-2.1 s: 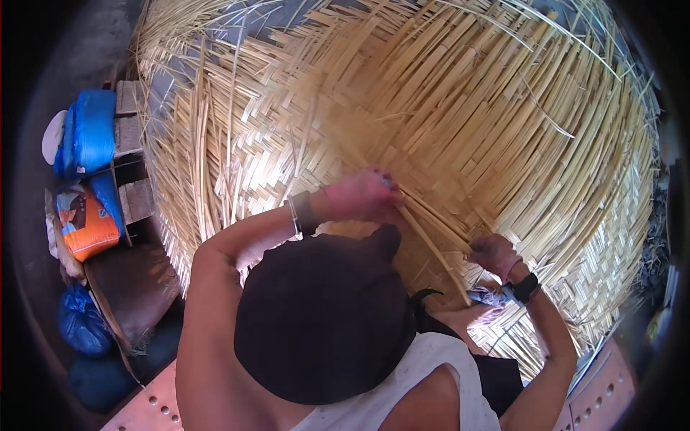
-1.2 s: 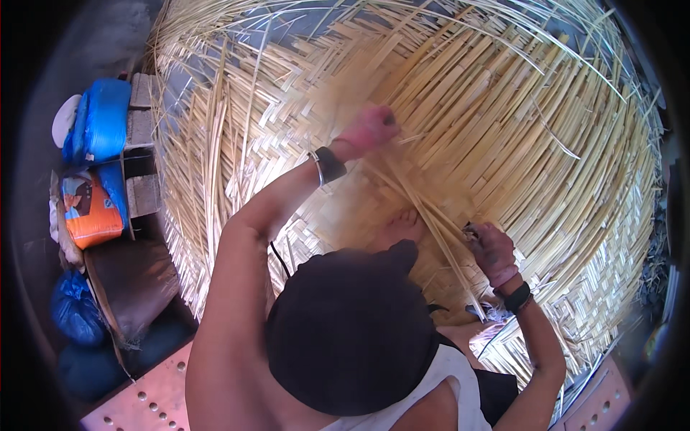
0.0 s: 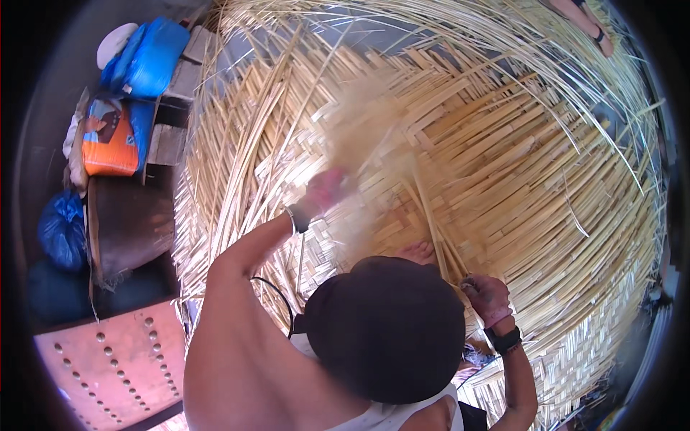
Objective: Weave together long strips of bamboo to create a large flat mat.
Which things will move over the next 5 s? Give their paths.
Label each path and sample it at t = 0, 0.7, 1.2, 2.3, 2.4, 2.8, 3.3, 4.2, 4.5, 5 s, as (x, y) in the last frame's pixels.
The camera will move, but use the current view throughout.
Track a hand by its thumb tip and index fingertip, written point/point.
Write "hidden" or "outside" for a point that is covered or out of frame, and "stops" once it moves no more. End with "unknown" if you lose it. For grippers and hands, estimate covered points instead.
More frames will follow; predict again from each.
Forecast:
thin bamboo strip: hidden (395, 201) (386, 188) hidden hidden hidden hidden hidden hidden hidden
left hand: (354, 182)/(343, 168) (375, 178)/(367, 165) (373, 200)/(376, 187) (279, 183)/(278, 182) (279, 164)/(275, 164) (279, 187)/(274, 185) (299, 160)/(300, 161) (301, 136)/(294, 135) (421, 191)/(436, 182) (342, 210)/(346, 203)
right hand: (464, 288)/(468, 283) (490, 277)/(489, 267) (484, 269)/(483, 260) (499, 265)/(492, 263) (497, 265)/(490, 263) (501, 260)/(494, 259) (500, 257)/(493, 258) (502, 260)/(499, 259) (502, 249)/(503, 229) (530, 244)/(520, 237)

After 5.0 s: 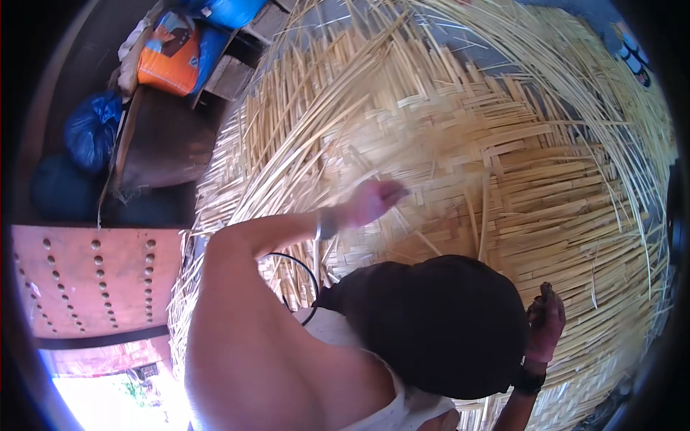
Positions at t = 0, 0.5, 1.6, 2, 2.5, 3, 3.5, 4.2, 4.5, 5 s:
long bamboo strip: hidden (307, 142) (659, 298) (566, 366) (547, 355) (544, 332) (551, 264) (558, 222) (559, 256) (554, 279)
left hand: (405, 201)/(408, 196) (307, 147)/(302, 138) unknown
right hand: (555, 294)/(548, 285) (552, 284)/(547, 276) (587, 290)/(569, 280) unknown

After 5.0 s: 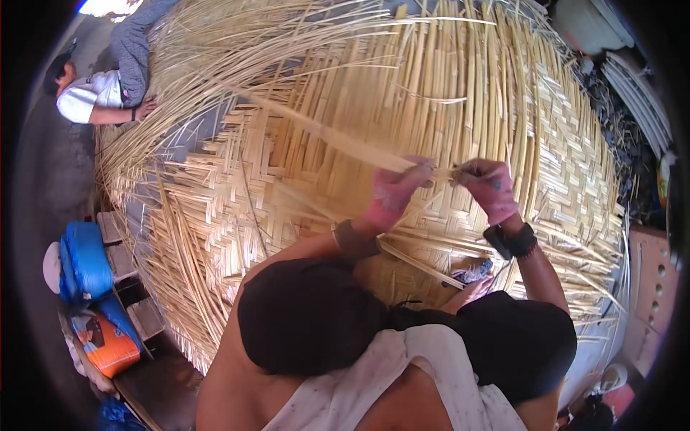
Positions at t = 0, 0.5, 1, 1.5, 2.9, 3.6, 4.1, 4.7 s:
long bamboo strip: (383, 158) (419, 164) (465, 154) hidden hidden hidden (475, 201) (479, 208)
left hand: (424, 168)/(428, 165) (431, 162)/(435, 154) (471, 154)/(477, 144) (498, 179)/(492, 183) (512, 197)/(509, 196) (512, 202)/(506, 201) (508, 225)/(504, 222) (504, 213)/(502, 221)
right hand: (457, 175)/(457, 173) (514, 190)/(513, 188) (518, 179)/(515, 175) (548, 176)/(542, 177) (530, 191)/(524, 188) (557, 192)/(554, 193) (533, 215)/(532, 212) (535, 223)/(536, 226)

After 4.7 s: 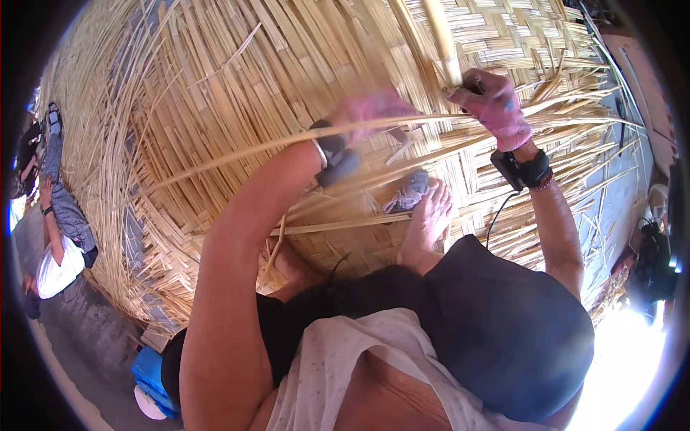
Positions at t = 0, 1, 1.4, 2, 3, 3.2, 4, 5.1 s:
long bamboo strip: (361, 125) (359, 157) (353, 148) (350, 132) (327, 118) (338, 132) (343, 125) (360, 145)
left hand: (403, 103)/(412, 111) (424, 108)/(422, 107) (428, 110)/(425, 106) (412, 102)/(410, 99) (412, 113)/(405, 102) (401, 95)/(407, 95) (406, 119)/(412, 106) (403, 121)/(411, 101)
right hand: (452, 93)/(458, 93) (458, 106)/(453, 109) (459, 94)/(453, 94) (453, 124)/(450, 123) (437, 88)/(441, 86) (437, 84)/(441, 83) (465, 92)/(463, 91) (466, 113)/(470, 108)

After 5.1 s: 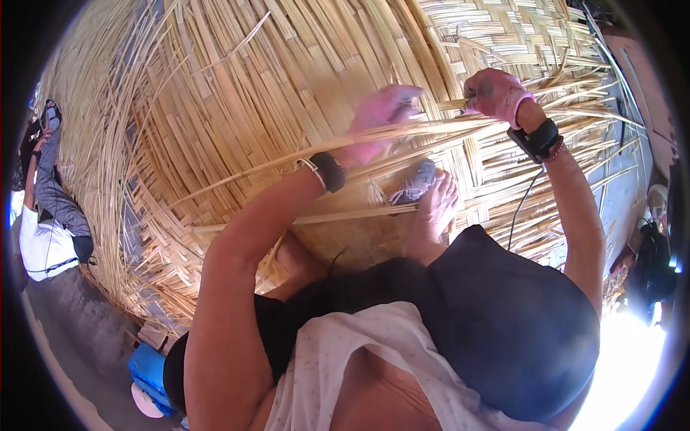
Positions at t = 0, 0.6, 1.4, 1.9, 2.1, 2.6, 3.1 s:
long bamboo strip: (367, 136) (389, 129) (366, 137) (351, 123) (350, 126) (356, 161) (340, 136)
left hand: (411, 111)/(419, 91) (441, 119)/(446, 116) (463, 101)/(466, 99) (474, 110)/(472, 102) (477, 112)/(474, 108) (467, 109)/(467, 102) (400, 103)/(399, 81)
right hand: (472, 106)/(475, 101) (426, 66)/(433, 54) (482, 116)/(486, 107) (488, 138)/(489, 127) (490, 143)/(490, 132) (513, 111)/(503, 103) (484, 158)/(481, 138)

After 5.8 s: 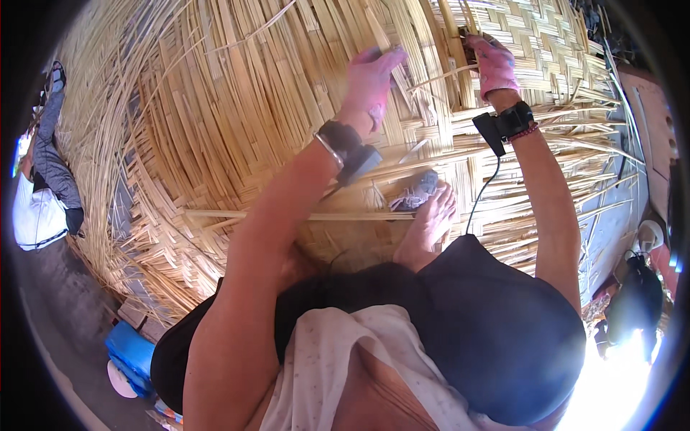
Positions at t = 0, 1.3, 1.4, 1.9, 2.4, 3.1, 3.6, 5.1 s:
long bamboo strip: (437, 78) hidden hidden (388, 64) (358, 110) (388, 95) (386, 110) (388, 116)
left hand: (404, 59)/(401, 55) (433, 57)/(447, 55) (428, 53)/(439, 51) (347, 79)/(347, 65) (361, 118)/(368, 112) (383, 98)/(372, 94) (371, 117)/(360, 113) (379, 121)/(366, 117)
right hand: (471, 38)/(467, 39) (455, 60)/(446, 48) (439, 74)/(432, 56) (468, 59)/(461, 52) (465, 75)/(463, 70) (488, 88)/(491, 91) (479, 88)/(481, 81) (479, 96)/(489, 97)

